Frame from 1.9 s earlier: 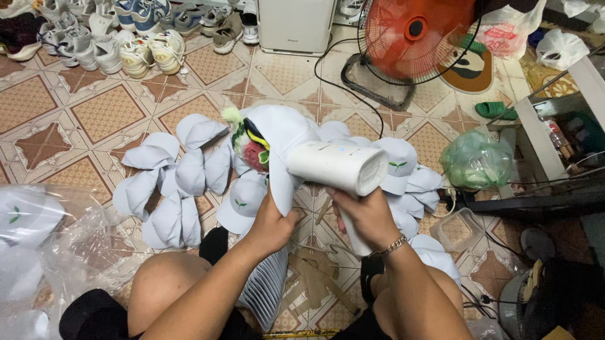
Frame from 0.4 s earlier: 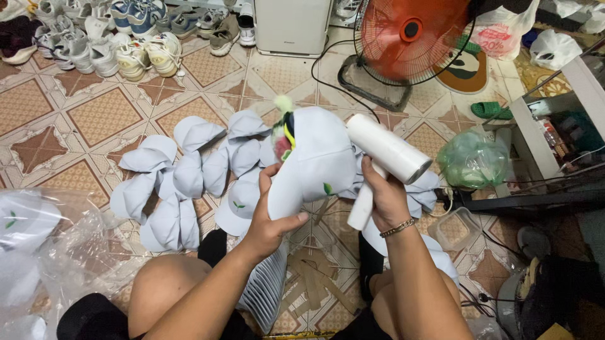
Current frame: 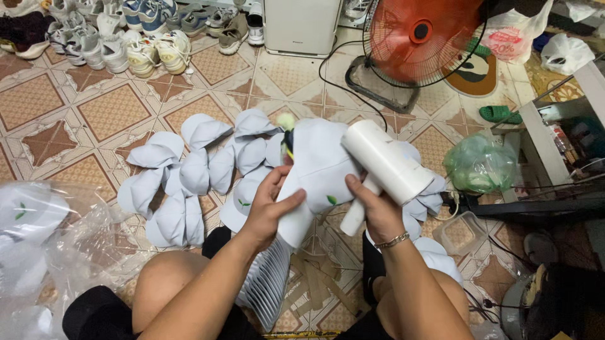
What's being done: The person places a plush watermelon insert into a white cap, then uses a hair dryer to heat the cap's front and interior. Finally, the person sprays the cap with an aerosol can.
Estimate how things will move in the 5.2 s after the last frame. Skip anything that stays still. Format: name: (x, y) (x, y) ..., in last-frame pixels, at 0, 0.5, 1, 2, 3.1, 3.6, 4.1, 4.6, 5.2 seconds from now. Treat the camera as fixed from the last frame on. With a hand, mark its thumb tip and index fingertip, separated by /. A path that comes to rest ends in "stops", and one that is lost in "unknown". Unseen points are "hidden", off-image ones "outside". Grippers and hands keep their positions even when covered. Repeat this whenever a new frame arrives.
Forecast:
white cap with green sprout logo: (315, 170) (294, 170) (282, 162) (282, 167) (288, 168) (290, 171) (277, 178) (251, 182) (276, 196)
white hair dryer: (383, 165) (371, 176) (349, 181) (349, 177) (363, 183) (366, 173) (351, 181) (325, 250) (309, 272)
plush watermelon and cloth stuffing bundle: (286, 144) (259, 151) (247, 150) (247, 156) (258, 152) (263, 149) (245, 157) (207, 177) (212, 238)
left hand: (296, 192)/(299, 171) (282, 198)/(285, 164) (279, 205)/(277, 169) (277, 208)/(277, 168) (273, 214)/(280, 170) (272, 212)/(280, 170) (248, 199)/(252, 165) (240, 191)/(234, 177) (266, 217)/(262, 191)
right hand: (351, 182)/(360, 172) (347, 196)/(351, 190) (338, 209)/(343, 197) (336, 209)/(342, 204) (352, 209)/(355, 203) (353, 206)/(357, 201) (349, 199)/(351, 197) (326, 262)/(331, 251) (303, 264)/(301, 234)

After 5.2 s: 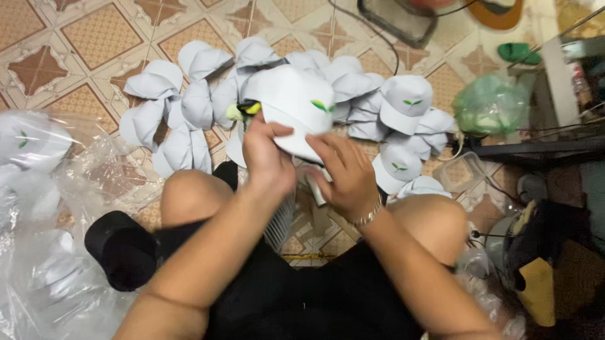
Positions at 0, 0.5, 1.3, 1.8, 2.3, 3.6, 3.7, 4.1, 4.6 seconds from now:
white cap with green sprout logo: (295, 106) (349, 272) (402, 230) (342, 197) (360, 185) (370, 166) (367, 171) (377, 178) (385, 179)
plush watermelon and cloth stuffing bundle: (244, 111) (281, 281) (217, 331) outside (331, 292) (285, 308) stops
silver aerosol can: hidden hidden hidden (464, 334) (416, 289) (554, 318) (505, 328) (484, 332) (572, 280)
left hand: (284, 128)/(279, 104) (333, 325)/(329, 262) (197, 294)/(200, 273) (324, 311)/(323, 258) (364, 239)/(359, 214) (366, 237)/(363, 214) (362, 240)/(361, 228) (356, 245)/(348, 210) (354, 243)/(350, 226)
right hand: (319, 174)/(320, 142) (380, 261)/(380, 250) (461, 274)/(469, 263) (370, 290)/(383, 253) (418, 287)/(418, 270) (593, 273)/(543, 237) (544, 274)/(526, 227) (482, 305)/(483, 234) (575, 262)/(568, 232)

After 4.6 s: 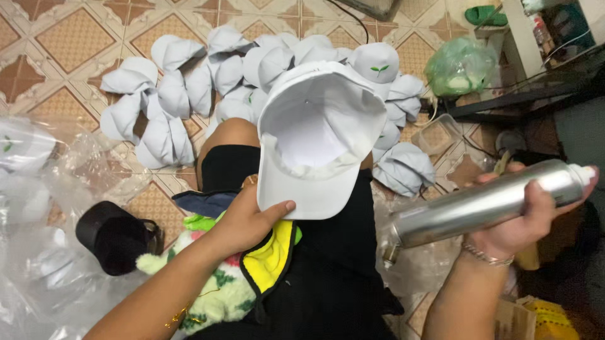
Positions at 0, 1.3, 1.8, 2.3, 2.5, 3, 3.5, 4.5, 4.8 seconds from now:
white cap with green sprout logo: (315, 140) (290, 136) (323, 133) (315, 141) (315, 129) (251, 150) (257, 150) (264, 152) (265, 147)
silver aerosol can: (487, 205) (457, 197) (387, 224) (345, 253) (348, 243) (373, 213) (353, 169) (345, 180) (348, 177)
left hand: (290, 204)/(290, 192) (282, 194)/(274, 167) (270, 193)/(278, 168) (276, 202)/(294, 183) (223, 189)/(251, 155) (241, 197)/(255, 152) (239, 198)/(262, 157) (272, 220)/(285, 179) (299, 231)/(293, 203)
right hand: (489, 188)/(487, 165) (463, 174)/(470, 152) (365, 207)/(403, 165) (351, 249)/(353, 171) (366, 244)/(368, 171) (363, 177)/(406, 136) (330, 175)/(359, 142) (318, 182)/(349, 152) (325, 181)/(347, 143)

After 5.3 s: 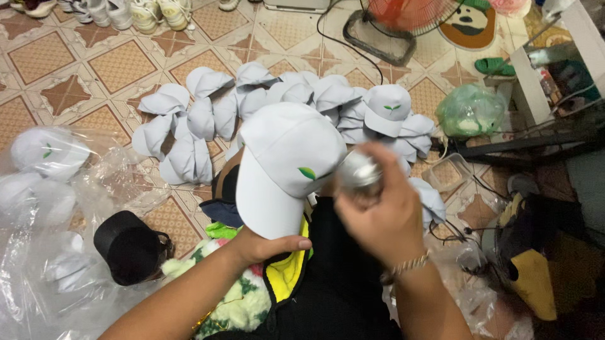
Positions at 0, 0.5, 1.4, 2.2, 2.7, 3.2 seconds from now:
white cap with green sprout logo: (286, 165) (281, 169) (185, 105) (243, 119) (242, 123) (280, 113)
silver aerosol can: (359, 178) (367, 217) (388, 262) hidden hidden hidden
brown cardboard strip: hidden hidden hidden hidden (304, 205) (375, 123)
left hand: (305, 245)/(303, 211) (275, 231)/(290, 189) (143, 94)/(159, 78) (267, 141)/(261, 135) (276, 160)/(258, 121) (276, 181)/(293, 133)
right hand: (338, 186)/(363, 146) (349, 220)/(374, 181) (377, 256)/(389, 246) (299, 192)/(312, 194) (295, 212)/(301, 206) (369, 134)/(383, 119)

